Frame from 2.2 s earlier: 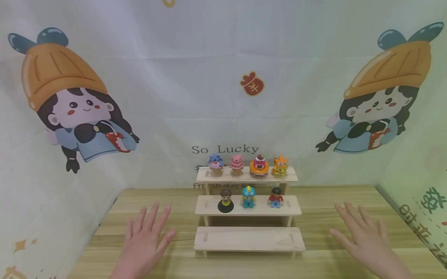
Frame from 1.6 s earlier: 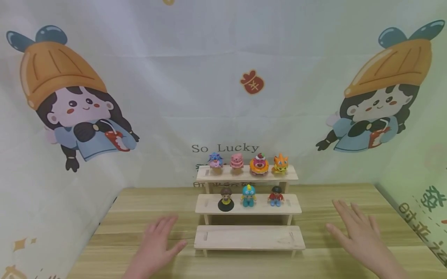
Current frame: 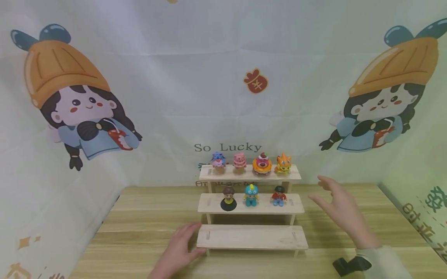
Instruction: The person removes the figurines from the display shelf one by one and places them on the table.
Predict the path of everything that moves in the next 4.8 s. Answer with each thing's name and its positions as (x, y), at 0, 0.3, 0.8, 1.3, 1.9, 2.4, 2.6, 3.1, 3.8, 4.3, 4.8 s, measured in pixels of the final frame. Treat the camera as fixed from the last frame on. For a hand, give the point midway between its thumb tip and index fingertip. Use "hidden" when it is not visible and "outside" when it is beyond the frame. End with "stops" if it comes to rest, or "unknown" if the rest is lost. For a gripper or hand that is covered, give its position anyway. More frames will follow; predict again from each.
orange dragon figurine: (284, 164) (284, 164) (284, 164) (284, 164) (284, 164) (284, 163) (286, 164) (300, 166) (317, 180) (316, 202) (316, 226)
right hand: (302, 180) (299, 179) (289, 172) (281, 164) (275, 161) (273, 164) (276, 164) (288, 166) (304, 179) (304, 199) (304, 220)

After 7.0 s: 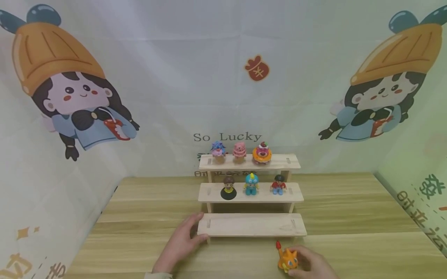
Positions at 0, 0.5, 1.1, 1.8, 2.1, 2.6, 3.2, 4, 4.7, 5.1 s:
right hand: (277, 253) (276, 254) (277, 249) (285, 235) (286, 224) (282, 210) (281, 186) (276, 168) (266, 153) (259, 150)

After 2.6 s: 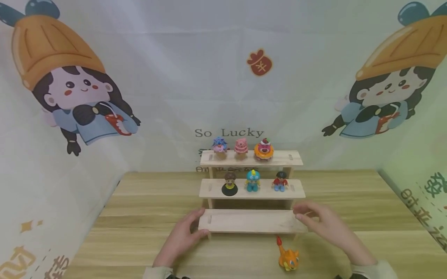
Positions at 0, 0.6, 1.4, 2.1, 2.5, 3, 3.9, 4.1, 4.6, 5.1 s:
magenta bear figurine in orange ring: (264, 150) (264, 150) (264, 150) (264, 150) (264, 150) (264, 149) (265, 150) (267, 149) (270, 152) (267, 159)
right hand: (283, 207) (282, 183) (278, 164) (268, 149) (261, 146) (256, 146) (257, 146) (258, 146) (262, 149) (258, 157)

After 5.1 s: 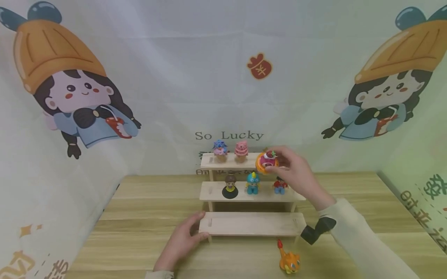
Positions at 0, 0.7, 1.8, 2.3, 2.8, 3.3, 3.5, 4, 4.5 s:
magenta bear figurine in orange ring: (267, 162) (263, 198) (258, 251) (259, 259) (258, 261) (257, 260) stops
right hand: (258, 159) (253, 193) (248, 243) (249, 251) (249, 253) (248, 251) (248, 252) (248, 250) (247, 247)

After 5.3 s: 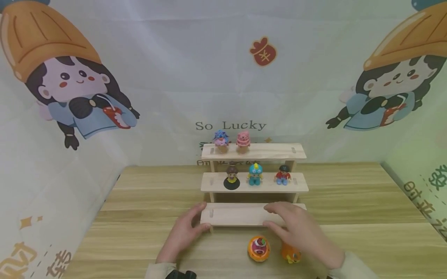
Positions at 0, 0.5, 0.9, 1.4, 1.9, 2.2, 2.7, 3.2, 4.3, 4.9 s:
pink ice cream cone figurine: (243, 140) (243, 140) (243, 140) (243, 140) (243, 140) (243, 140) (243, 141) (243, 141) (240, 160) (234, 185)
right hand: (256, 211) (261, 185) (257, 175) (251, 156) (245, 141) (239, 135) (235, 136) (236, 138) (233, 156) (228, 180)

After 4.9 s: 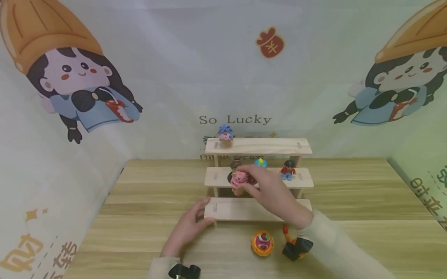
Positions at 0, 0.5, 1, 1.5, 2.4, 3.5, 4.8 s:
pink ice cream cone figurine: (239, 181) (231, 216) (234, 232) (237, 238) (237, 240) stops
right hand: (232, 175) (223, 209) (225, 225) (229, 232) (228, 233) (236, 192) (231, 136)

